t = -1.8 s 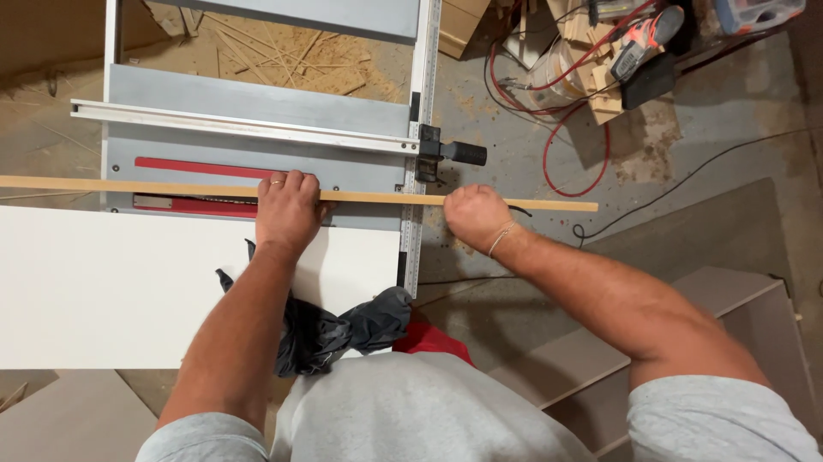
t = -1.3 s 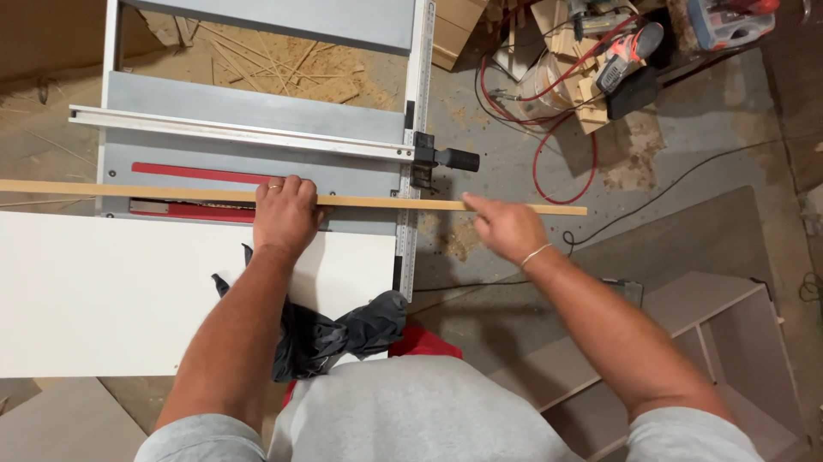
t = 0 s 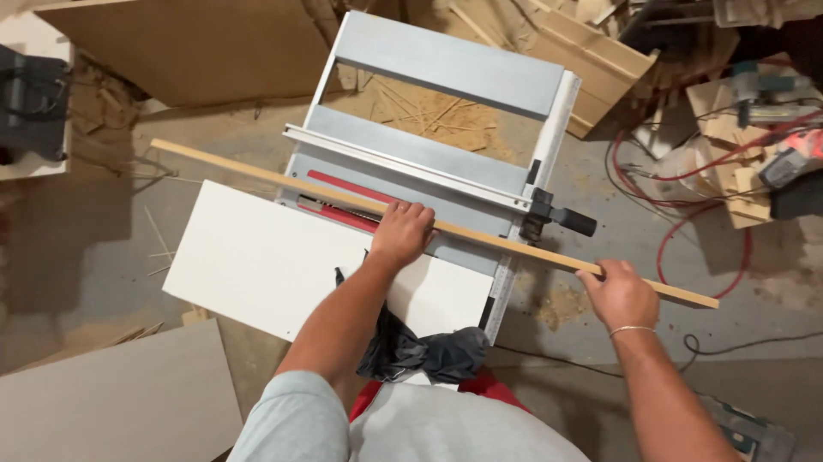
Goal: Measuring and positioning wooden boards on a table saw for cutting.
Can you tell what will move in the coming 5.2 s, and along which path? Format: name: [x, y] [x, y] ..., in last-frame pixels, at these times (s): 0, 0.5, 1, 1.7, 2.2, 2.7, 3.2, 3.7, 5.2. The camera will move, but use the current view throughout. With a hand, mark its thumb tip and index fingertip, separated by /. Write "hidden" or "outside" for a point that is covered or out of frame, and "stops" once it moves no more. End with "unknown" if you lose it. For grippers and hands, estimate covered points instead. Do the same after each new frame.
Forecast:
yellow and black tape measure: hidden [597, 296] [562, 316] [505, 349] [432, 374] [414, 357] [434, 349] [446, 335] [445, 335]
left hand: [435, 234]/[426, 222] [396, 238]/[395, 199] [379, 227]/[383, 200] [502, 362]/[491, 322] [432, 382]/[422, 372] [428, 364]/[417, 336] [433, 329]/[436, 331] [443, 313]/[447, 316] [444, 308]/[447, 312]
right hand: [578, 276]/[598, 267] [573, 265]/[583, 267] [557, 289]/[567, 258] [506, 303]/[492, 301] [436, 356]/[442, 358] [429, 329]/[440, 328] [487, 211]/[489, 201] [539, 230]/[533, 201] [540, 223]/[536, 200]

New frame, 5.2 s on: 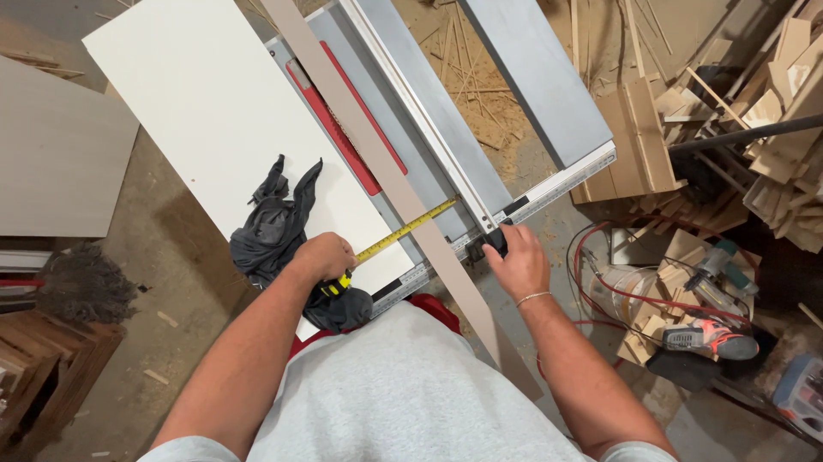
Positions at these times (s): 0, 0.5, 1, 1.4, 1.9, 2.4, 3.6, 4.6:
yellow and black tape measure: [337, 284] [335, 284] [336, 284] [336, 285] [337, 289] [339, 288] [338, 285] [218, 132]
left hand: [353, 261]/[355, 266] [354, 260]/[354, 263] [354, 260]/[354, 264] [354, 260]/[354, 265] [353, 263]/[353, 266] [354, 263]/[353, 268] [352, 261]/[352, 264] [231, 104]/[230, 109]
right hand: [487, 251]/[499, 229] [475, 239]/[490, 216] [471, 229]/[487, 211] [467, 223]/[486, 212] [466, 223]/[484, 212] [466, 223]/[483, 212] [466, 221]/[483, 215] [465, 224]/[484, 220]

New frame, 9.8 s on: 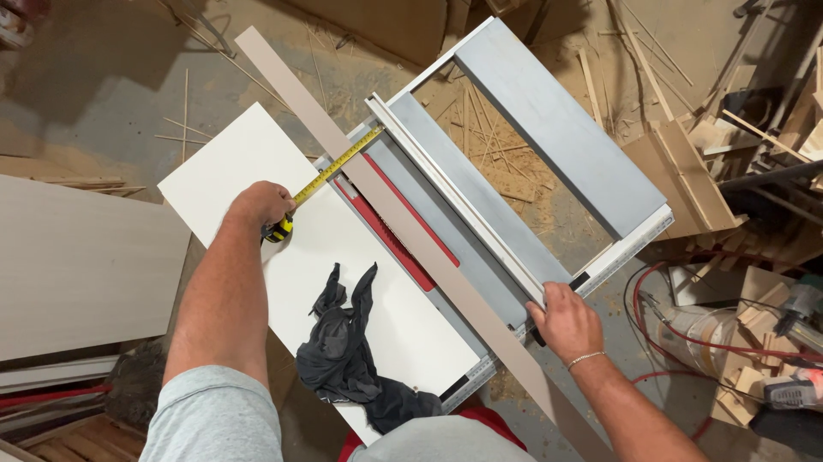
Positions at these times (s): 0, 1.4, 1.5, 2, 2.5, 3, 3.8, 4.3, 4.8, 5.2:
yellow and black tape measure: [278, 228] [405, 395] [406, 395] [408, 396] [407, 395] [416, 345] hidden hidden hidden hidden
left hand: [292, 202]/[291, 207] [422, 369]/[419, 373] [422, 368]/[420, 374] [425, 368]/[422, 373] [423, 368]/[419, 374] [452, 312]/[438, 323] [518, 245]/[460, 194] [515, 239]/[458, 191] [511, 232]/[456, 184] [511, 232]/[457, 184]
right hand: [530, 308]/[546, 295] [536, 311]/[543, 290] [537, 311]/[544, 289] [537, 312]/[544, 290] [538, 312]/[544, 291] [537, 309]/[544, 293] [550, 303]/[565, 297] [624, 321]/[587, 333] [613, 312]/[586, 331] [595, 291]/[553, 304]

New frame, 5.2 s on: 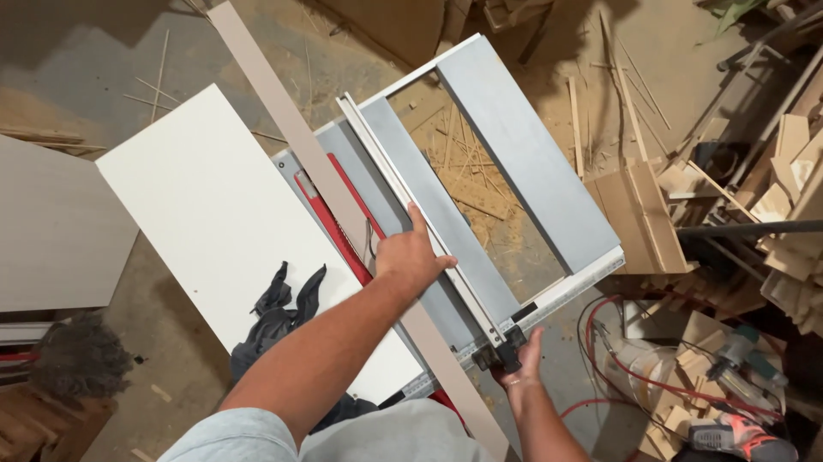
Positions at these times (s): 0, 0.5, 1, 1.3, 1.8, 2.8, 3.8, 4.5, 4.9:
long narrow wooden strip: [360, 234] [360, 234] [382, 265] [367, 247] [385, 285] stops
yellow and black tape measure: hidden hidden [323, 451] outside [339, 431] [342, 394] [381, 398] stops
aluminium rip fence with black handle: [419, 218] [423, 228] [416, 224] [416, 224] [416, 224] [416, 224] [428, 243] stops
left hand: [459, 262]/[413, 205] [462, 272]/[416, 216] [337, 420]/[336, 431] outside/[330, 450] [357, 443]/[347, 389] [362, 371]/[361, 369] [396, 374]/[393, 373] stops
right hand: [541, 324]/[502, 331] [545, 311]/[520, 313] [429, 320]/[439, 290] [368, 282]/[372, 245] [349, 414]/[352, 417] [483, 345]/[487, 342] [476, 346]/[491, 326] [478, 346]/[487, 319] [475, 342]/[485, 318]

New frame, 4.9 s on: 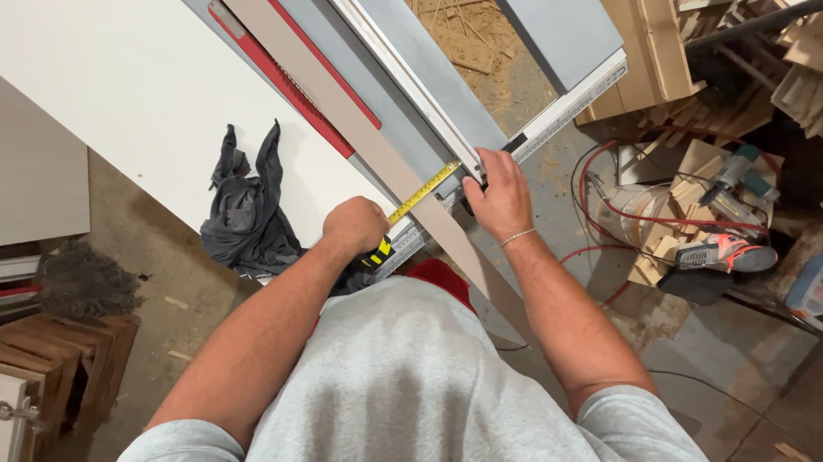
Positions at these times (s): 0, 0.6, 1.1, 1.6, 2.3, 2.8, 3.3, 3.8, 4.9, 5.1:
yellow and black tape measure: [377, 253] [216, 131] [185, 65] [187, 57] [184, 51] [174, 45] [171, 43] [170, 40] [170, 38] [153, 39]
aluminium rip fence with black handle: [401, 74] [370, 35] stops
left hand: [385, 223]/[384, 227] [222, 98]/[229, 100] [183, 26]/[186, 29] [193, 21]/[191, 17] [191, 15]/[188, 16] [185, 11]/[187, 20] [182, 8]/[185, 15] [180, 6]/[182, 16] [181, 6]/[184, 14] [156, 2]/[168, 20]
right hand: [467, 180]/[476, 152] [442, 154]/[458, 134] stops

